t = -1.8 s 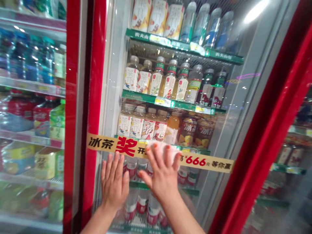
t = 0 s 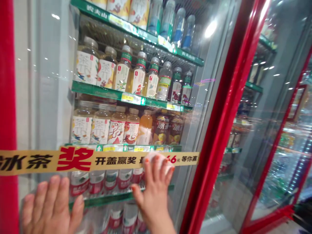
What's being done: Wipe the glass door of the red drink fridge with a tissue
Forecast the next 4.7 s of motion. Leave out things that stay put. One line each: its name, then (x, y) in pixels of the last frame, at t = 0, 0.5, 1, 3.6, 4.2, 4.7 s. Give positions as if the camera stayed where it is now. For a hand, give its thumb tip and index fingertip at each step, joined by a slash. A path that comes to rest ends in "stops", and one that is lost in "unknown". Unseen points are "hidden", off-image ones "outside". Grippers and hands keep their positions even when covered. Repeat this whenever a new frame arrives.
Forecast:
white tissue: (157, 163) (164, 171) (175, 156) (198, 147) (192, 166) (151, 163)
right hand: (134, 182)/(147, 160) (142, 185)/(152, 165) (153, 168)/(168, 152) (173, 170)/(191, 150) (175, 181)/(191, 164) (133, 182)/(142, 155)

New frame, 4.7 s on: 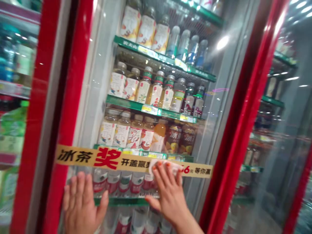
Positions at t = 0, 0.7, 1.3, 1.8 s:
white tissue: (165, 169) (108, 126) (104, 154) (109, 138)
left hand: (105, 189)/(88, 176) (104, 191)/(87, 180) (103, 192)/(87, 179) (101, 194)/(87, 182)
right hand: (148, 185)/(158, 160) (74, 165)/(82, 130) (78, 193)/(79, 156) (75, 178)/(70, 151)

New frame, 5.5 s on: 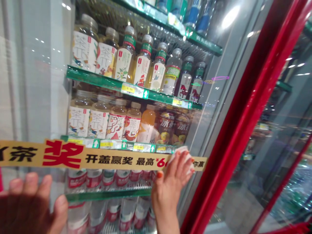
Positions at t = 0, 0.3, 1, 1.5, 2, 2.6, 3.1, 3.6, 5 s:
white tissue: (180, 157) (184, 175) (149, 165) (139, 172) (121, 175) (158, 183) (176, 175) (181, 165) (50, 169)
right hand: (155, 174)/(174, 156) (158, 185)/(175, 170) (127, 184)/(141, 164) (122, 191)/(135, 170) (105, 195)/(115, 169) (135, 192)/(144, 174) (150, 182)/(170, 165) (154, 176)/(173, 160) outside/(1, 172)

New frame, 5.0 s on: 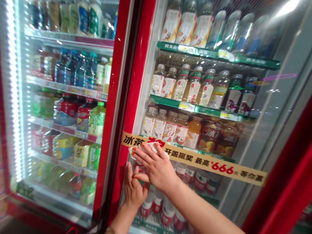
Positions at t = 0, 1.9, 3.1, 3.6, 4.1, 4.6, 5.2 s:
white tissue: (149, 153) (213, 149) (201, 111) (144, 120) (236, 96) (210, 150) (177, 175)
right hand: (135, 174)/(135, 149) (196, 161)/(209, 141) (175, 126)/(182, 105) (120, 145)/(127, 118) (203, 109)/(221, 90) (203, 170)/(230, 157) (218, 180)/(229, 171)

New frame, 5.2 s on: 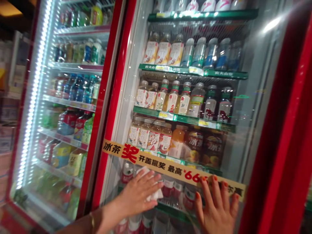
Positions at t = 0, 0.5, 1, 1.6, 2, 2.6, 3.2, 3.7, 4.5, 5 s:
white tissue: (150, 185) (128, 197) (120, 194) (134, 164) (133, 162) (150, 171) (137, 169) (144, 181) (235, 195) (218, 220)
left hand: (155, 191)/(163, 178) (139, 199)/(139, 185) (131, 190)/(127, 178) (143, 167)/(129, 153) (140, 163)/(129, 149) (152, 166)/(143, 150) (145, 168)/(135, 150) (154, 188)/(148, 167) (127, 178)/(124, 161) (129, 179)/(126, 163)
right hand: (198, 193)/(203, 181) (197, 197)/(204, 185) (198, 196)/(205, 185) (198, 196)/(205, 185) (199, 197)/(207, 186) (199, 200)/(206, 188) (198, 204)/(203, 192) (200, 214)/(203, 199) (199, 192)/(229, 188) (184, 218)/(211, 217)

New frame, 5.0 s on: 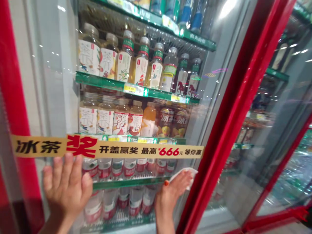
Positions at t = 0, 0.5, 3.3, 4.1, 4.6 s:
white tissue: (184, 177) (159, 196) (173, 158) (158, 164) (153, 157)
left hand: (90, 177)/(77, 162) (89, 181)/(78, 161) (90, 176)/(80, 161) (86, 192)/(71, 181) (86, 192)/(71, 181)
right hand: (158, 187)/(179, 177) (136, 205)/(156, 191) (142, 168)/(161, 151) (133, 181)/(145, 164) (122, 177)/(139, 158)

